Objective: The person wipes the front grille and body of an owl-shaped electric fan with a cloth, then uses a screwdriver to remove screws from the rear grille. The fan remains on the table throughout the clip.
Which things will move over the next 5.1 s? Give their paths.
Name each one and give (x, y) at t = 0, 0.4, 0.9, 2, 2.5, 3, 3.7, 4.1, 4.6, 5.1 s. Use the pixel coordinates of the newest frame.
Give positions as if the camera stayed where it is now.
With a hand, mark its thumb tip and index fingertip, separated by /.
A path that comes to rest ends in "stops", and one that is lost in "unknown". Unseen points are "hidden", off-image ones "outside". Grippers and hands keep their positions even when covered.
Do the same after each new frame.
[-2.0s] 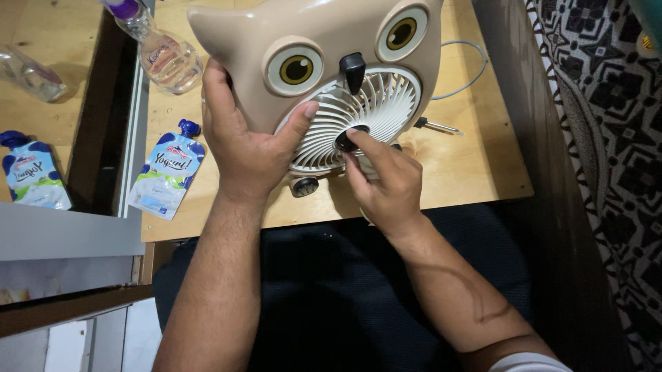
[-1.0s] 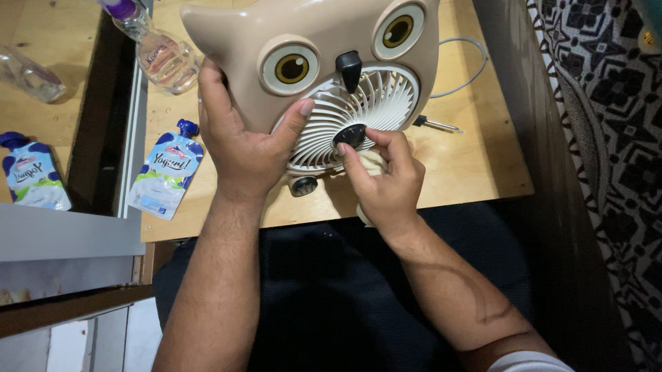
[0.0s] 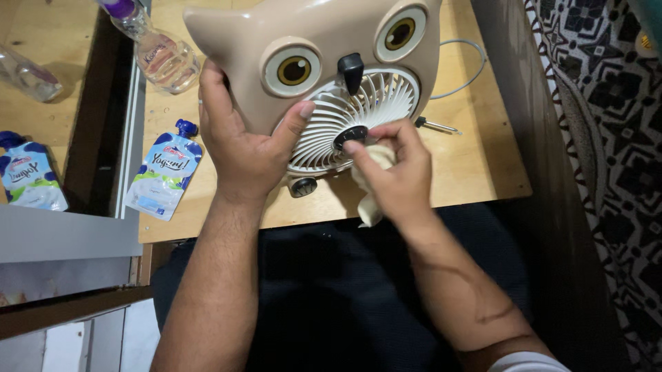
pale yellow cloth: (370, 176) (447, 115) (370, 171) (365, 145) (363, 169) (372, 141) (389, 137) (371, 149) (402, 154) (378, 164)
right hand: (352, 149)/(373, 136) (466, 106)/(491, 91) (373, 142)/(389, 128) (370, 132)/(382, 101) (378, 154)/(376, 134) (386, 124)/(387, 100) (411, 106)/(416, 85) (383, 120)/(383, 107) (428, 111)/(429, 99) (388, 111)/(396, 110)

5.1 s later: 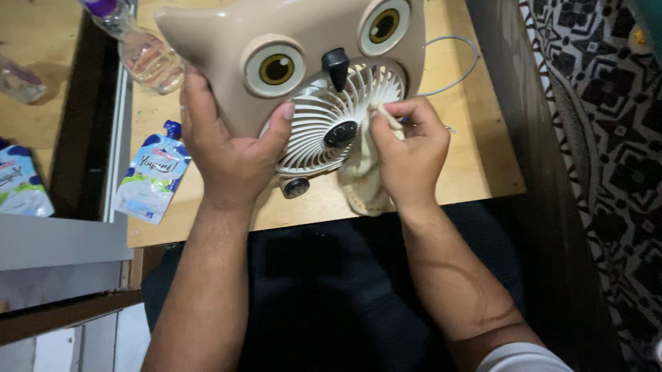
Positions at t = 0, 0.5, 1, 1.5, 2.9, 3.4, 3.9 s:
beige owl-shaped electric fan: (311, 80) (310, 81) (312, 83) (310, 86) (308, 94) stops
pale yellow cloth: (365, 165) (404, 191) (360, 158) (359, 170) (352, 213) (299, 200) (338, 201)
right hand: (374, 111)/(382, 111) (401, 141)/(405, 136) (367, 125)/(366, 111) (370, 127)/(372, 104) (345, 163)/(345, 149) (287, 150)/(279, 138) (336, 170)/(335, 158)

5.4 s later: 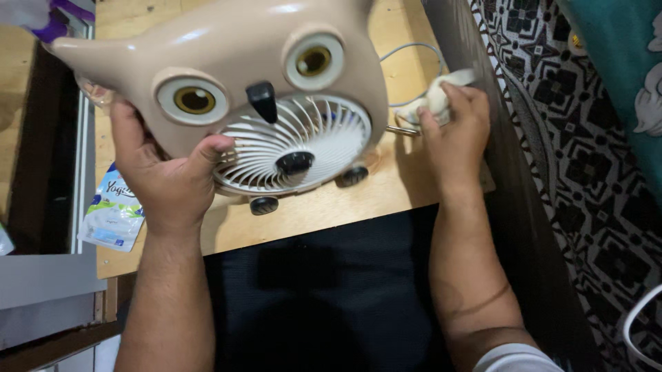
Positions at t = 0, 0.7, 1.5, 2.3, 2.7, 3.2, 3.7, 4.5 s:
beige owl-shaped electric fan: (253, 103) (257, 146) stops
pale yellow cloth: (434, 100) (399, 105) stops
blue-handled screwdriver: (398, 130) (398, 130) (398, 130) (376, 101) (363, 160) (303, 205) stops
left hand: (229, 146)/(162, 88) (218, 216)/(141, 161) (217, 217)/(215, 194) (233, 221)/(191, 183) (245, 229)/(201, 190) stops
right hand: (426, 103)/(446, 78) (350, 176)/(373, 120) (350, 153)/(339, 138) (379, 130)/(379, 110) (321, 202)/(313, 184) (290, 228)/(277, 205) (290, 227)/(279, 209) (286, 232)/(276, 214)

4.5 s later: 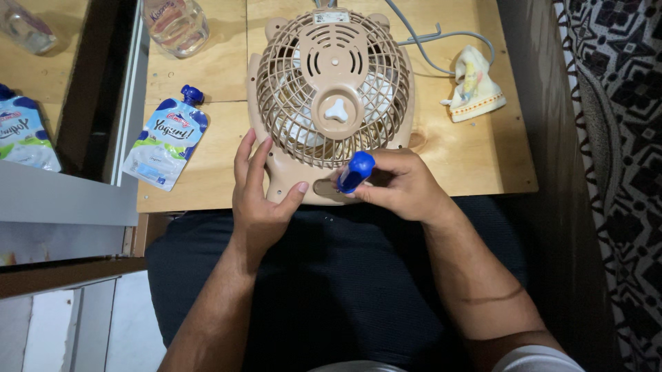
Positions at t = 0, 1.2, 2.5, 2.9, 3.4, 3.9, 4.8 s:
blue-handled screwdriver: (355, 175) (361, 187) (349, 205) (362, 186) (351, 201) (359, 205) (337, 204)
left hand: (302, 186)/(269, 139) (303, 187)/(269, 140) (303, 186)/(269, 140) (302, 186)/(269, 140) (303, 187)/(268, 140) (353, 214)/(331, 175) (353, 206)/(341, 175)
right hand: (353, 194)/(344, 175) (336, 206)/(351, 189) (344, 207)/(335, 191) (337, 209)/(355, 188) (344, 198)/(337, 193) (341, 211)/(344, 193) (345, 200)/(345, 186)

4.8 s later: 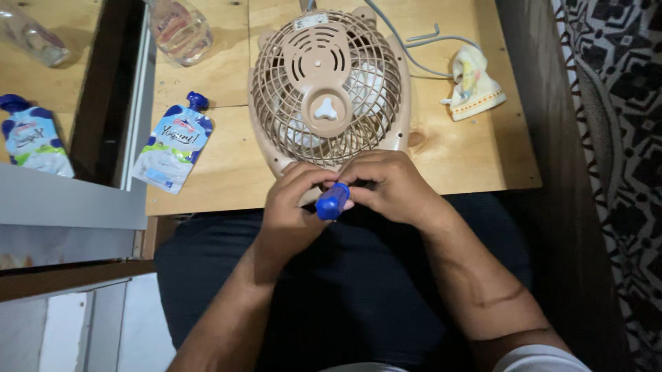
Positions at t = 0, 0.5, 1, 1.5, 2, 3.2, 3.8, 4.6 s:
blue-handled screwdriver: (333, 200) (370, 206) (361, 188) (349, 189) (366, 172) (356, 193) (358, 189) (361, 187)
left hand: (349, 202)/(337, 171) (347, 195)/(351, 159) (352, 190)/(352, 159) (350, 191)/(352, 153) (348, 189)/(353, 158) (353, 188)/(351, 156) (349, 198)/(351, 161) (352, 193)/(352, 167)
right hand: (341, 196)/(341, 183) (358, 194)/(353, 186) (351, 191)/(353, 178) (352, 193)/(349, 180) (354, 189)/(355, 176) (351, 197)/(351, 179) stops

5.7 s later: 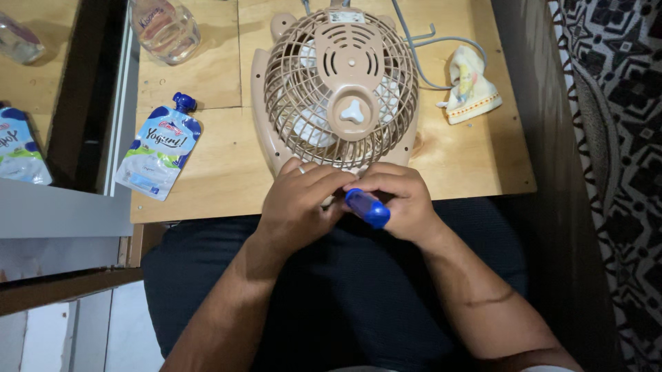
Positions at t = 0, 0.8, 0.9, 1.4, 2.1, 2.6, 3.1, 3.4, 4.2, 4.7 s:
blue-handled screwdriver: (364, 206) (348, 207) (351, 202) (376, 198) (349, 203) (358, 198) (350, 207) (362, 191) (364, 201) (351, 205)
left hand: (351, 204)/(354, 178) (345, 197)/(349, 174) (346, 196)/(346, 175) (345, 205)/(352, 169) (347, 203)/(353, 171) (348, 202)/(356, 161) (345, 198)/(351, 173) (348, 202)/(351, 177) (353, 206)/(352, 179) (349, 204)/(360, 160)

